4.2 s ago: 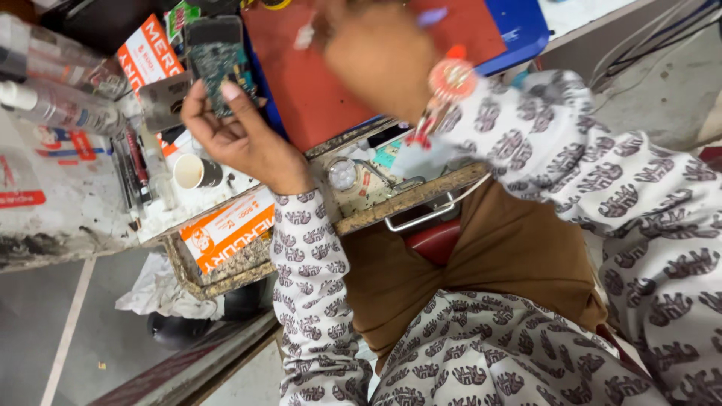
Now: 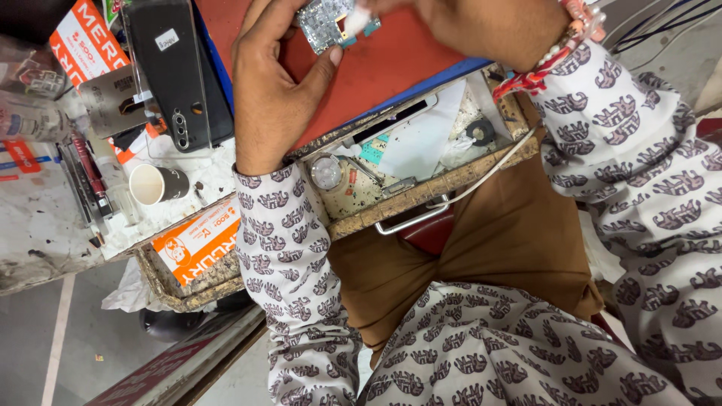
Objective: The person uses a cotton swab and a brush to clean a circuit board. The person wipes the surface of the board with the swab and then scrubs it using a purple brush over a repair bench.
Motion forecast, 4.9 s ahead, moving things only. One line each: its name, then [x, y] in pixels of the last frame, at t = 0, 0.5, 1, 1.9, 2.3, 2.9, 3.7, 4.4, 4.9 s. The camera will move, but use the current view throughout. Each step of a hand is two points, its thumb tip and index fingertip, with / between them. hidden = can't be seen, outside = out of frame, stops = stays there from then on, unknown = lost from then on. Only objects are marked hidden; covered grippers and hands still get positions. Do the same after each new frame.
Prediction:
small green circuit board: [334, 23] [338, 21] [342, 27] [346, 32] [346, 30] [345, 36] [345, 33] [346, 39] [345, 40]
left hand: [338, 50]/outside [338, 50]/outside [341, 57]/outside [345, 62]/outside [347, 61]/outside [345, 65]/outside stops

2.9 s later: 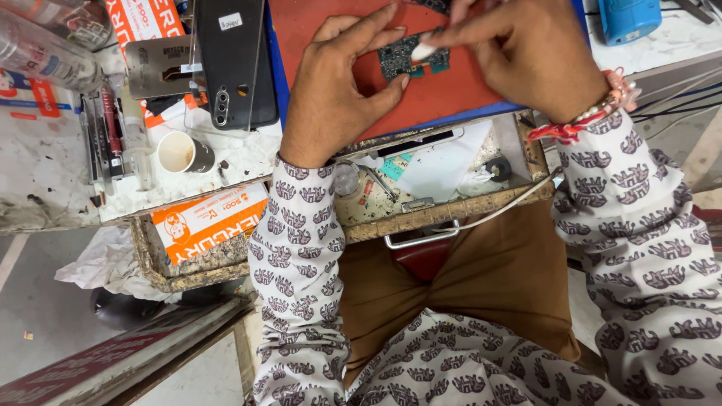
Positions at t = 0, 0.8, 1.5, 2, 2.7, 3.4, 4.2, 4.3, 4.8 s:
purple brush with white head: [429, 46] [434, 49] [437, 39] [438, 46] [444, 40] [438, 53] [432, 68] [438, 48] [437, 49]
left hand: [403, 80]/outside [406, 80]/outside [404, 82]/[403, 8] [402, 81]/[402, 17] [405, 80]/[399, 29] [406, 81]/[398, 34] [411, 86]/[393, 38] [410, 85]/[392, 44] [410, 84]/[392, 47]
right hand: [483, 33]/[440, 37] [486, 27]/[447, 35] [488, 29]/[447, 34] [486, 30]/[451, 39] [487, 31]/[458, 39] unknown

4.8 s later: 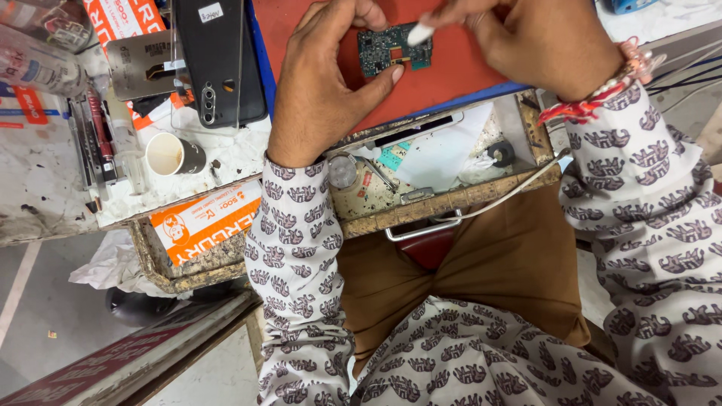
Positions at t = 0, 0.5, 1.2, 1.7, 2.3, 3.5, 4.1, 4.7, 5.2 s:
purple brush with white head: [424, 29] [422, 40] [425, 36] [428, 27] [424, 46] [422, 41] stops
left hand: [398, 69]/[374, 30] [397, 71]/[375, 28] [398, 69]/[374, 35] [394, 63]/[371, 31] [393, 66]/[374, 31] [397, 70]/[378, 40] stops

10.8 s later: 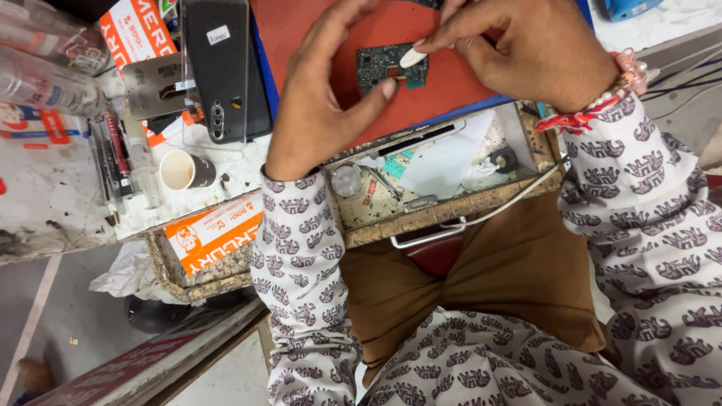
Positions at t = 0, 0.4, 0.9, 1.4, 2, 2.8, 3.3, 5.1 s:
purple brush with white head: [417, 53] [416, 56] [414, 68] [415, 55] [415, 58] [419, 65] [416, 54] hidden
left hand: [385, 85]/[359, 2] [395, 93]/[385, 23] [393, 95]/[386, 32] [392, 94]/[386, 43] [394, 94]/[388, 50] [396, 94]/[392, 52] [392, 96]/[386, 61] unknown
right hand: [458, 37]/[430, 42] [455, 38]/[424, 45] [459, 42]/[426, 55] [464, 38]/[425, 50] stops

